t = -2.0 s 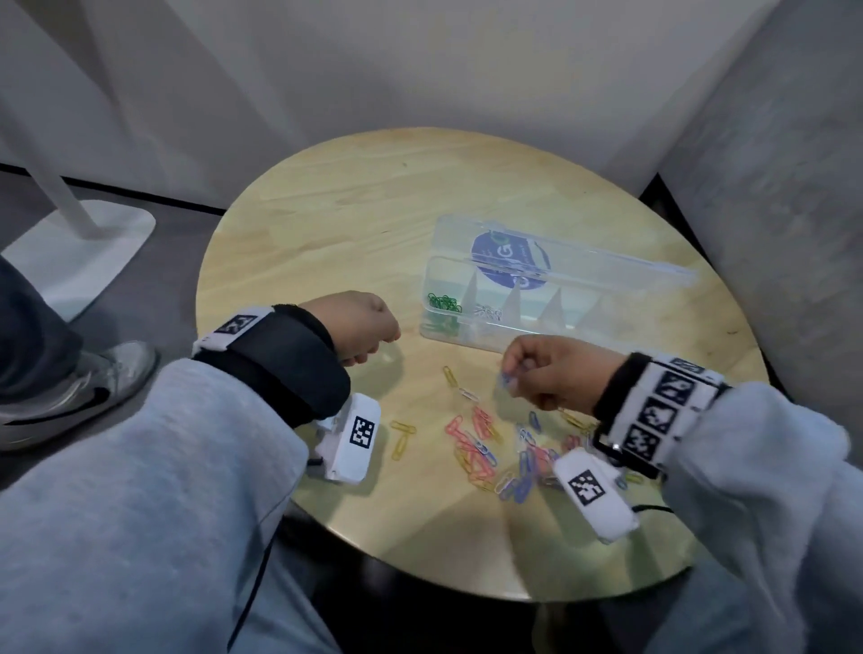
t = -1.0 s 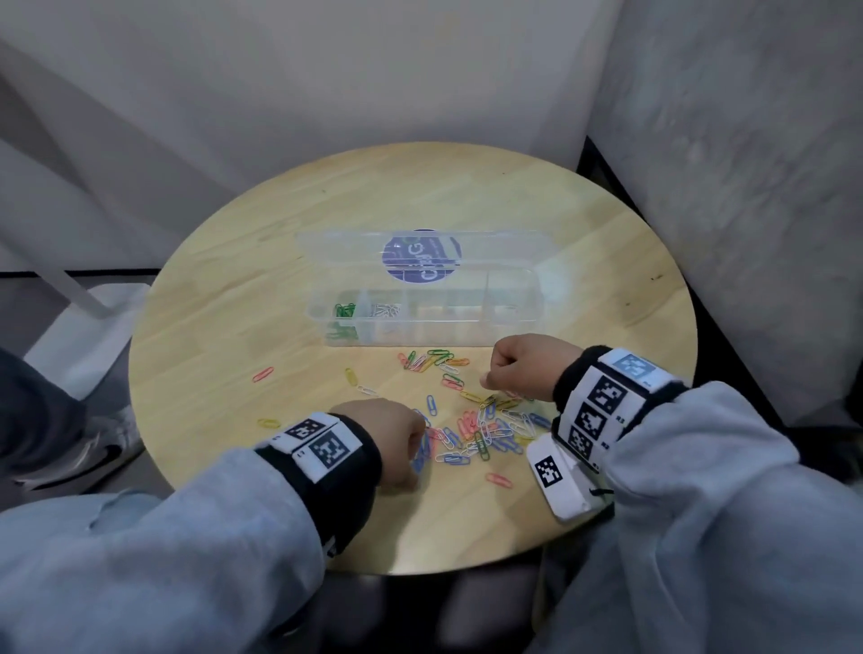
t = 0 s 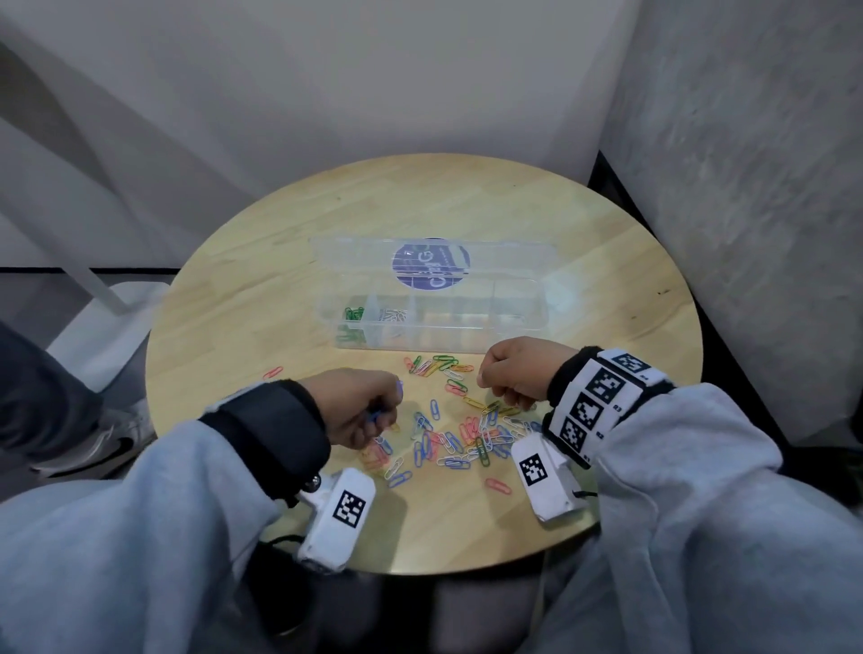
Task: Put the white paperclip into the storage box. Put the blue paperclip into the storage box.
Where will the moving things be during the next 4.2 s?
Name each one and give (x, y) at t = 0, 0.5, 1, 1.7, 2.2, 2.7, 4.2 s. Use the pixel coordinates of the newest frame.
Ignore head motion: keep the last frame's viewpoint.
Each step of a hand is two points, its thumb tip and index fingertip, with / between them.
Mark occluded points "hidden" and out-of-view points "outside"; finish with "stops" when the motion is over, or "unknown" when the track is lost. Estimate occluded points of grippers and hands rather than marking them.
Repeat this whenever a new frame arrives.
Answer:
bunch of blue paperclips: hidden (453, 301) (435, 314) hidden hidden hidden hidden
bunch of blue paperclips: (379, 409) (355, 338) (418, 296) hidden hidden hidden hidden
left hand: (396, 407)/(388, 404) (364, 320)/(376, 335) (424, 278)/(430, 280) (412, 418)/(426, 408) (432, 411)/(436, 402) (430, 415)/(430, 408) (398, 364)/(424, 368)
right hand: (479, 381)/(486, 385) (458, 299)/(441, 290) (494, 308)/(466, 305) (523, 410)/(488, 415) (510, 414)/(494, 409) (508, 419)/(493, 414) (517, 387)/(502, 389)

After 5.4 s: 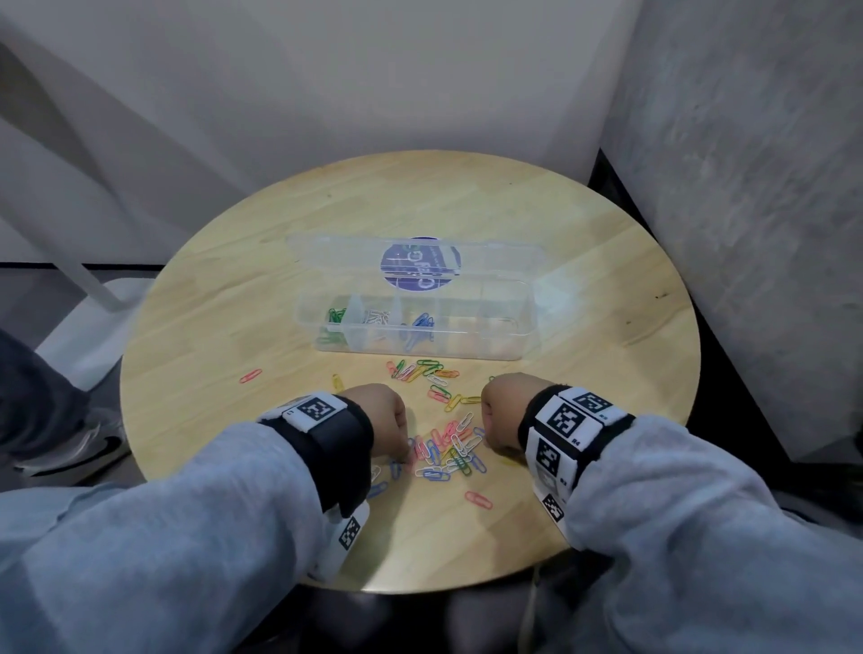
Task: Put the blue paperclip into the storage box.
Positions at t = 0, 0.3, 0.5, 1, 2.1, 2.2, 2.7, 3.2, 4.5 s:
small bunch of blue paperclips: hidden hidden hidden (356, 405) (380, 318) (385, 296) hidden hidden hidden
small bunch of blue paperclips: hidden hidden hidden (480, 392) (419, 318) hidden hidden hidden hidden
left hand: (412, 452)/(405, 444) (408, 452)/(404, 450) (393, 429)/(389, 429) (379, 407)/(372, 391) (376, 334)/(362, 327) (389, 308)/(373, 305) (425, 285)/(429, 276) (323, 418)/(328, 405) (330, 394)/(330, 387)
right hand: (488, 433)/(496, 432) (492, 434)/(500, 439) (509, 447)/(503, 449) (496, 394)/(471, 400) (431, 308)/(421, 286) (442, 315)/(421, 290) (460, 375)/(445, 377) (426, 428)/(412, 425) (455, 390)/(439, 401)

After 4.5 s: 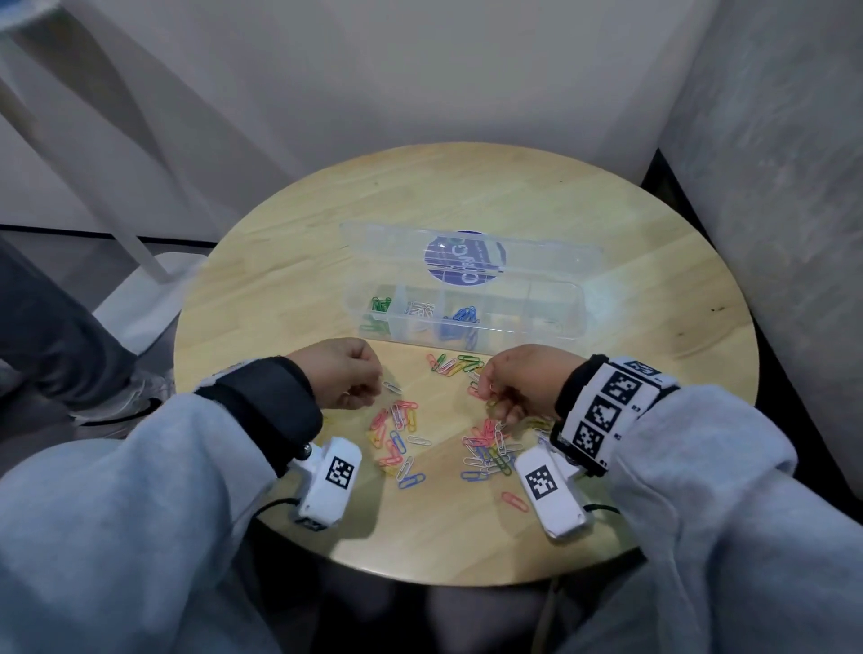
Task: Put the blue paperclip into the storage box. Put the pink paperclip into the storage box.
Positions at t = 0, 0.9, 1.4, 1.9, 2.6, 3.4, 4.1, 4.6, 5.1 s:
bunch of pink paperclips: hidden hidden hidden (377, 340) (378, 367) (376, 369) (375, 370) (458, 326) hidden
bunch of pink paperclips: hidden hidden hidden (509, 367) hidden hidden (541, 365) (548, 328) hidden
left hand: (373, 382)/(375, 375) (396, 431)/(381, 421) (396, 391)/(385, 390) (382, 322)/(381, 327) (388, 355)/(398, 350) (403, 354)/(417, 352) (380, 346)/(402, 355) (440, 348)/(470, 316) (567, 309)/(577, 273)
right hand: (497, 389)/(482, 399) (490, 433)/(497, 427) (492, 408)/(497, 405) (499, 356)/(486, 351) (531, 433)/(520, 427) (524, 394)/(517, 393) (527, 354)/(522, 361) (581, 302)/(570, 280) (608, 352)/(601, 362)

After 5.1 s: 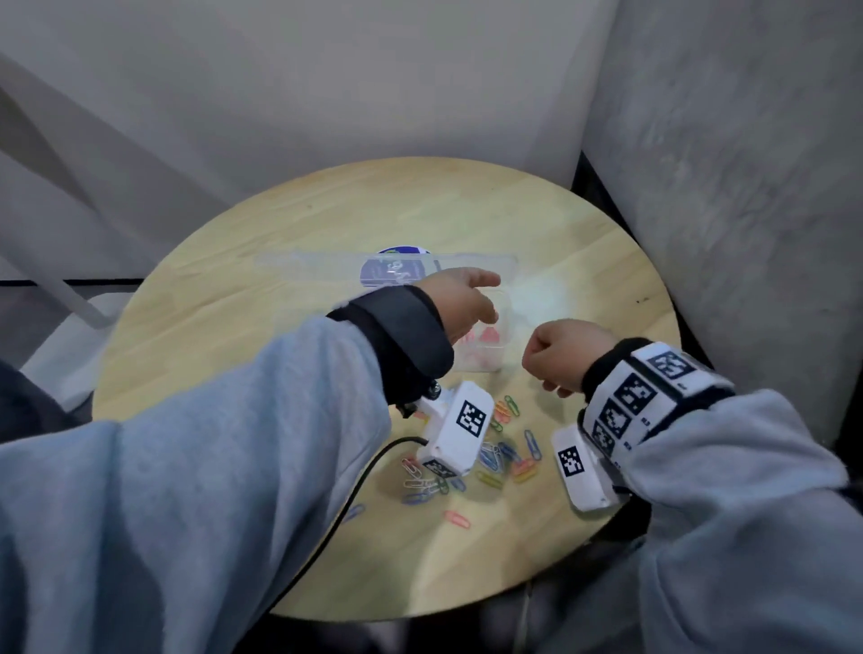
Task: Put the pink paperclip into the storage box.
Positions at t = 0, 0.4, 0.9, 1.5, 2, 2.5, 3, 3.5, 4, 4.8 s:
small bunch of pink paperclips: hidden hidden hidden hidden hidden hidden hidden (471, 398) (527, 369) hidden
left hand: (490, 319)/(498, 282) (409, 396)/(427, 393) (416, 402)/(418, 396) (405, 408)/(406, 407) (425, 375)/(426, 390) (417, 402)/(419, 397) (426, 381)/(432, 374) (422, 406)/(417, 409) (402, 378)/(400, 376) (461, 509)/(468, 516)
right hand: (532, 358)/(528, 368) (523, 397)/(518, 394) (514, 403)/(510, 410) (502, 424)/(507, 429) (488, 390)/(505, 386) (474, 415)/(482, 414) (478, 426)/(490, 426) (469, 400)/(481, 397) (528, 357)/(510, 358) (540, 454)/(534, 454)

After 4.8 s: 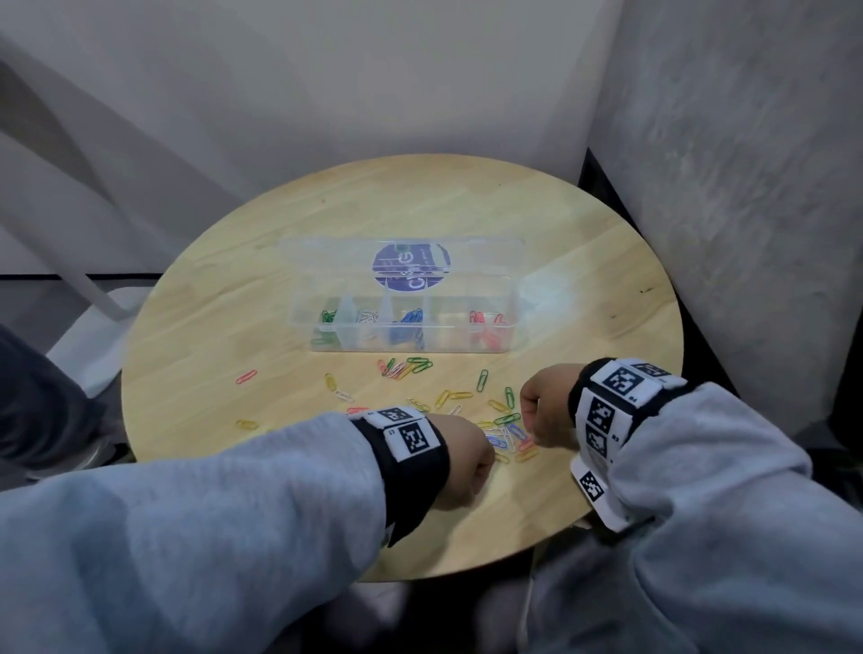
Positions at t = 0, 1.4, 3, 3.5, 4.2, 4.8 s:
left hand: (469, 480)/(476, 487) (431, 408)/(429, 407) (451, 395)/(443, 388) (455, 405)/(442, 399) (448, 361)/(452, 359) (468, 397)/(466, 388)
right hand: (545, 431)/(539, 433) (503, 302)/(501, 297) (504, 397)/(510, 406) (502, 368)/(492, 386) (502, 366)/(523, 374) (495, 424)/(491, 413)

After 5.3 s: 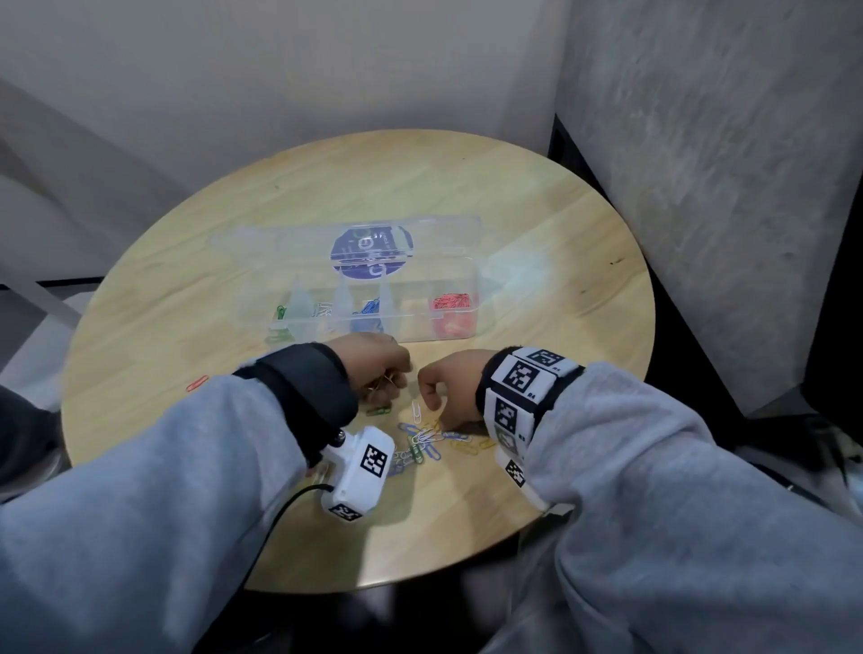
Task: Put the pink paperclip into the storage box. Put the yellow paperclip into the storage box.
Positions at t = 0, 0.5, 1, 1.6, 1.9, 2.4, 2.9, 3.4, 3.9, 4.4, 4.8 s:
bunch of yellow paperclips: (384, 382) hidden hidden (392, 400) hidden hidden hidden (395, 285) hidden hidden hidden
bunch of yellow paperclips: hidden hidden hidden hidden hidden hidden (488, 344) (406, 306) stops
left hand: (405, 368)/(402, 369) (432, 421)/(417, 413) (426, 427)/(418, 422) (403, 385)/(399, 386) (428, 394)/(419, 378) (457, 450)/(462, 437) (425, 409)/(416, 404) (400, 289)/(385, 290) (436, 280)/(438, 276) (459, 427)/(474, 418) (458, 424)/(456, 417)
right hand: (450, 415)/(439, 405) (459, 394)/(467, 394) (492, 415)/(499, 421) (489, 434)/(489, 423) (485, 389)/(494, 379) (501, 366)/(505, 359) (473, 336)/(469, 348) (428, 285)/(413, 270) (489, 349)/(486, 350) (510, 413)/(530, 402) (502, 408)/(502, 390)

